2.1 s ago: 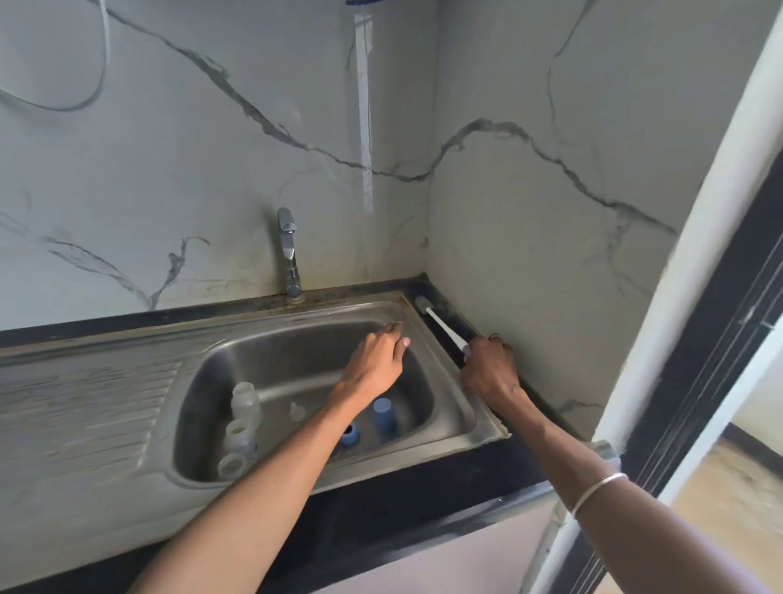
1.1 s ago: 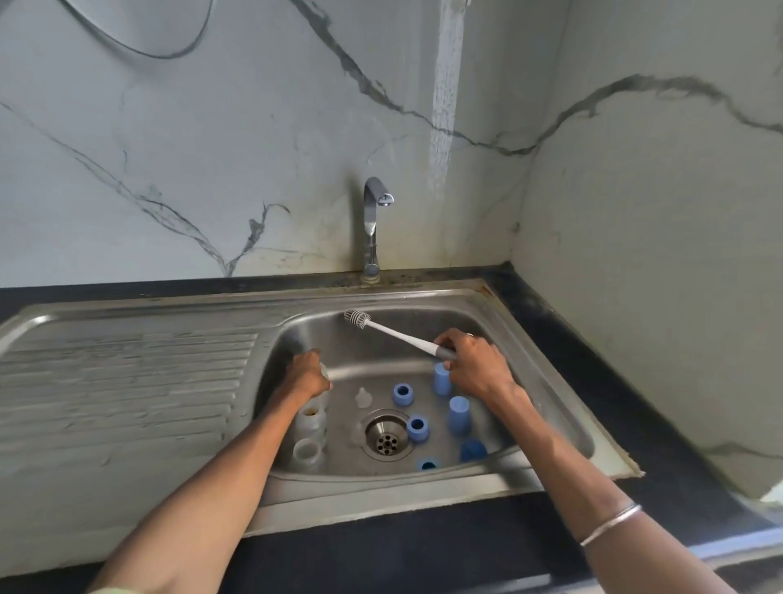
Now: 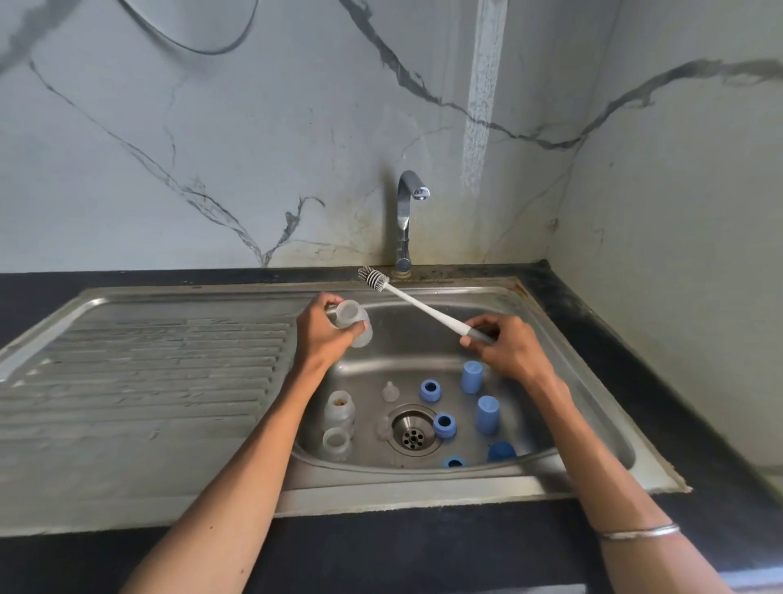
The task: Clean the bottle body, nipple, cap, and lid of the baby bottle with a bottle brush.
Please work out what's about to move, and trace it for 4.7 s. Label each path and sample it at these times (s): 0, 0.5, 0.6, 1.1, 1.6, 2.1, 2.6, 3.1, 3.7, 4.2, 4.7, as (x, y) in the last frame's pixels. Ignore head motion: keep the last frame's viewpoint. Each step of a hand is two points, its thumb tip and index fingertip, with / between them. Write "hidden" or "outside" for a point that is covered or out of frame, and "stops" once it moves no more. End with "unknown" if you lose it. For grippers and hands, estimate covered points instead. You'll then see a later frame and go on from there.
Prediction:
white long-handled bottle brush: (443, 318) (441, 313) (438, 315) (451, 328) (434, 338) (440, 329) (444, 328) (449, 338) (430, 347) (444, 333) (452, 321)
translucent baby bottle body: (352, 322) (318, 308) (316, 307) (335, 321) (350, 327) (350, 321) (345, 326) (346, 331) (343, 324) (354, 319) (355, 312)
left hand: (363, 328)/(344, 308) (336, 312)/(330, 289) (335, 309)/(328, 290) (335, 344)/(334, 308) (351, 348)/(355, 308) (372, 349)/(352, 314) (353, 357)/(350, 324) (364, 363)/(356, 323) (367, 352)/(353, 317) (359, 323)/(356, 311) (361, 321)/(358, 306)
right hand: (464, 342)/(466, 328) (471, 334)/(465, 310) (468, 334)/(462, 310) (486, 343)/(471, 320) (455, 342)/(441, 339) (462, 339)/(448, 319) (468, 331)/(447, 314) (473, 339)/(446, 323) (449, 347)/(431, 357) (459, 346)/(448, 327) (469, 332)/(456, 311)

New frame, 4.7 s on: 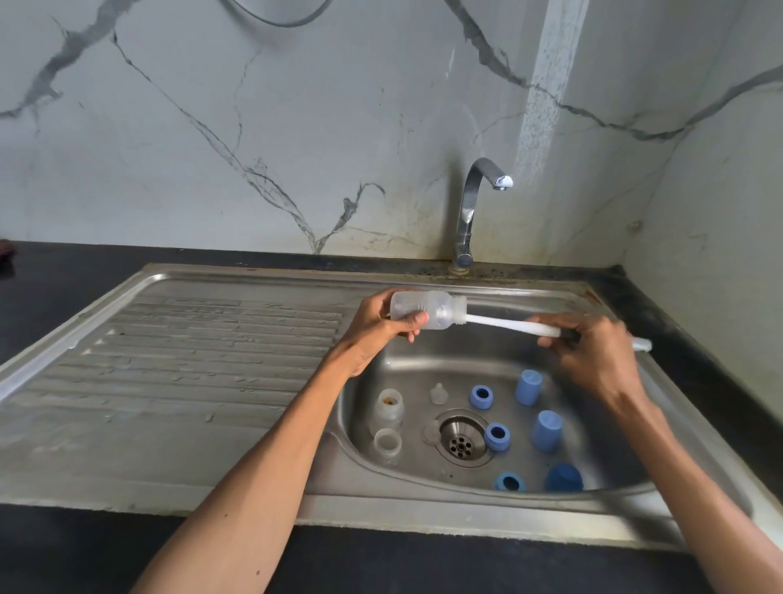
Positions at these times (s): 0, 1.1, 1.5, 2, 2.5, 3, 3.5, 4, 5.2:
white long-handled bottle brush: (526, 327) (507, 335) (522, 323) (517, 323) (528, 316) (517, 328) (516, 329) (515, 330) (544, 315)
translucent baby bottle body: (427, 310) (408, 304) (409, 309) (411, 304) (404, 322) (404, 331) (406, 321) (420, 332) (381, 303)
left hand: (426, 319)/(422, 302) (402, 316)/(402, 292) (402, 318)/(405, 297) (402, 297)/(407, 296) (403, 302)/(408, 341) (405, 308)/(402, 346) (401, 298)/(401, 322) (417, 307)/(413, 327) (370, 283)/(378, 300)
right hand: (545, 341)/(532, 316) (535, 350)/(514, 349) (546, 340)/(531, 309) (546, 338)/(531, 322) (561, 325)/(545, 303) (549, 335)/(529, 317) (546, 338)/(529, 317) (540, 340)/(521, 320) (580, 330)/(559, 309)

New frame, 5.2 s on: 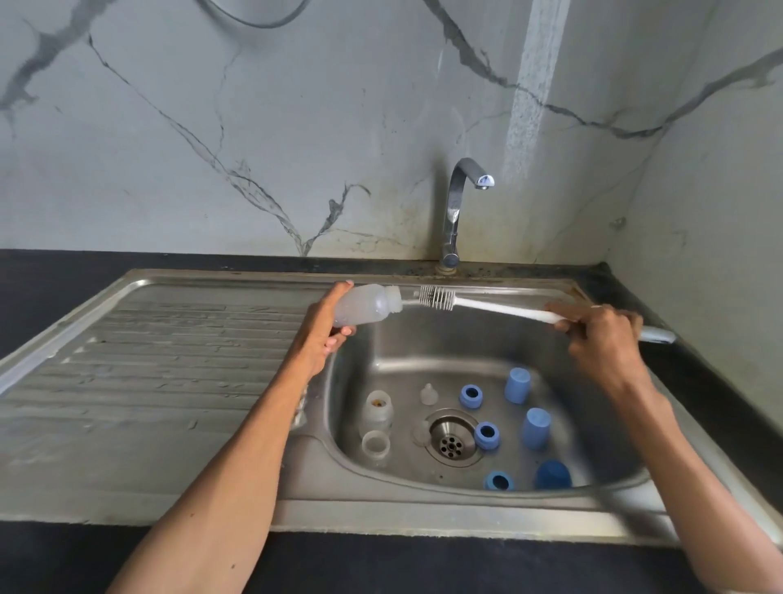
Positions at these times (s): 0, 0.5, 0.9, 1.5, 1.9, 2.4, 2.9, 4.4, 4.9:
white long-handled bottle brush: (529, 314) (505, 320) (524, 320) (476, 311) (480, 319) (471, 321) (478, 322) (478, 317) (476, 323)
translucent baby bottle body: (366, 305) (399, 318) (391, 305) (391, 289) (373, 279) (365, 280) (394, 289) (391, 293) (365, 283)
left hand: (355, 284)/(363, 302) (389, 291)/(391, 314) (378, 281)/(382, 307) (388, 287)/(392, 292) (371, 278)/(372, 278) (367, 284)/(365, 276) (393, 296)/(393, 289) (399, 301)/(385, 279) (370, 289)/(358, 275)
right hand: (564, 327)/(543, 307) (534, 330)/(511, 312) (554, 326)/(536, 309) (497, 332)/(490, 315) (504, 338)/(498, 319) (494, 339)/(490, 323) stops

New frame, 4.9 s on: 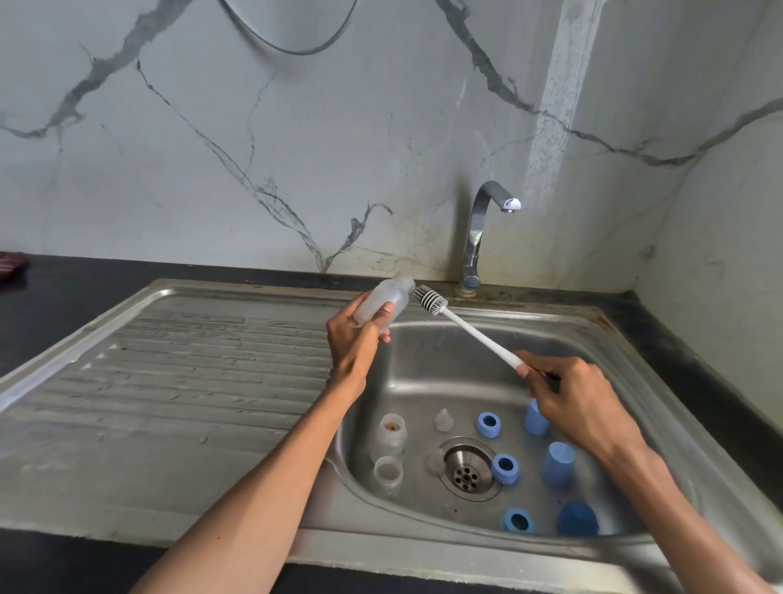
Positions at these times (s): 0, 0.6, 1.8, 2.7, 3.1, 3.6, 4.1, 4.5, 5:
white long-handled bottle brush: (498, 349) (505, 336) (502, 339) (492, 346) (493, 348) (487, 348) (482, 346) (475, 353) (470, 358)
translucent baby bottle body: (384, 303) (423, 313) (402, 304) (391, 303) (412, 317) (411, 311) (414, 310) (414, 318) (401, 311)
left hand: (390, 309)/(378, 293) (427, 329)/(414, 302) (388, 314)/(392, 295) (379, 307)/(382, 302) (427, 330)/(421, 325) (416, 316)/(420, 317) (419, 314)/(427, 318) (419, 323)/(423, 321) (404, 322)/(412, 317)
right hand: (522, 369)/(514, 351) (528, 357)/(520, 338) (526, 362)/(519, 343) (512, 366)/(502, 367) (513, 365)/(500, 357) (508, 368)/(500, 351) (503, 370)/(496, 349) (497, 375)/(488, 356) (495, 377)/(484, 365)

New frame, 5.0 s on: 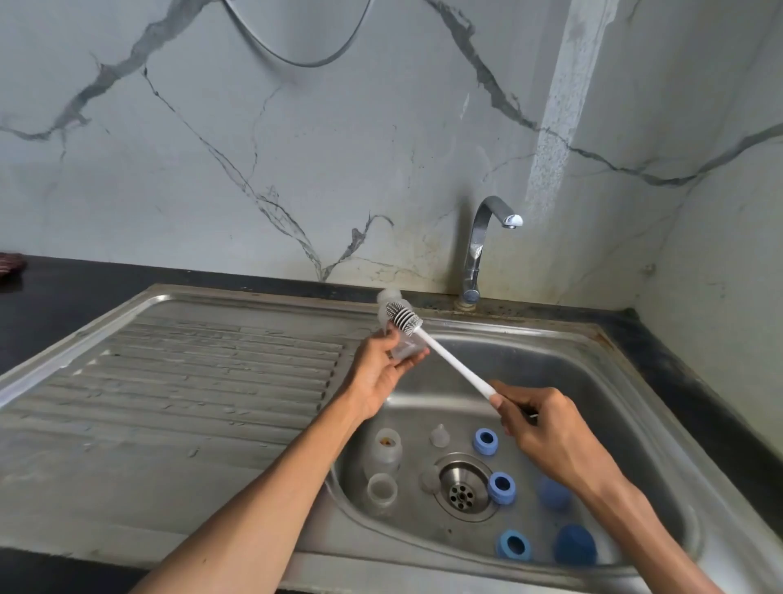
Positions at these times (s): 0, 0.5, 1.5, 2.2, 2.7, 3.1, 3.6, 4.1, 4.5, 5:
white long-handled bottle brush: (469, 375) (467, 376) (468, 364) (473, 374) (458, 386) stops
translucent baby bottle body: (400, 325) (392, 323) (411, 324) (381, 315) (363, 318) (388, 322) (376, 318) (369, 320) (374, 318) (376, 319)
left hand: (403, 335)/(411, 330) (394, 326)/(400, 327) (410, 324)/(420, 327) (376, 307)/(388, 310) (355, 313)/(372, 315) (377, 323)/(395, 319) (376, 302)/(391, 309) (359, 307)/(378, 312) (366, 297)/(386, 307) (362, 305)/(385, 309)
right hand: (494, 396)/(483, 382) (492, 399)/(480, 387) (490, 387)/(476, 380) (499, 394)/(483, 382) (484, 407)/(474, 414) (482, 401)/(466, 403) (484, 396)/(470, 410) (480, 404)/(466, 415) (482, 398)/(463, 403) (483, 398)/(467, 402)

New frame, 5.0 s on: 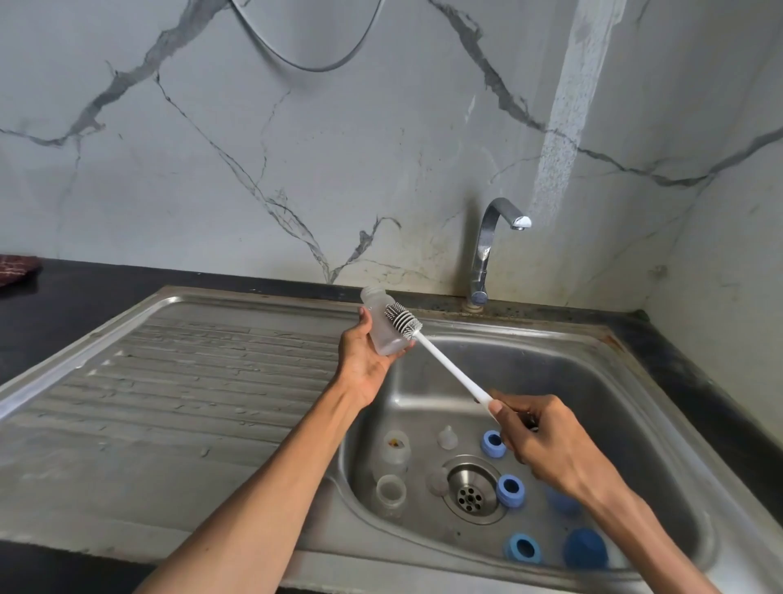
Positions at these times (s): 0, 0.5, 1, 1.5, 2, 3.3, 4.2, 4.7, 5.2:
white long-handled bottle brush: (466, 382) (459, 391) (480, 371) (474, 373) (465, 381) (478, 364) (483, 361) stops
translucent baby bottle body: (384, 321) (370, 321) (419, 335) (417, 338) (379, 320) (416, 342) (413, 334) (406, 326) (405, 325)
left hand: (370, 306)/(393, 311) (351, 309)/(375, 310) (413, 313)/(424, 321) (406, 319)/(421, 321) (356, 303)/(385, 307) (407, 306)/(432, 329) (392, 300)/(427, 326) (391, 289)/(420, 317) (396, 287)/(419, 314)
right hand: (492, 400)/(476, 404) (485, 409)/(474, 423) (501, 390)/(495, 408) (496, 391)/(480, 401) (492, 401)/(475, 412) (505, 391)/(495, 370) (509, 389)/(499, 367) (505, 387)/(490, 380) (508, 384)/(494, 377)

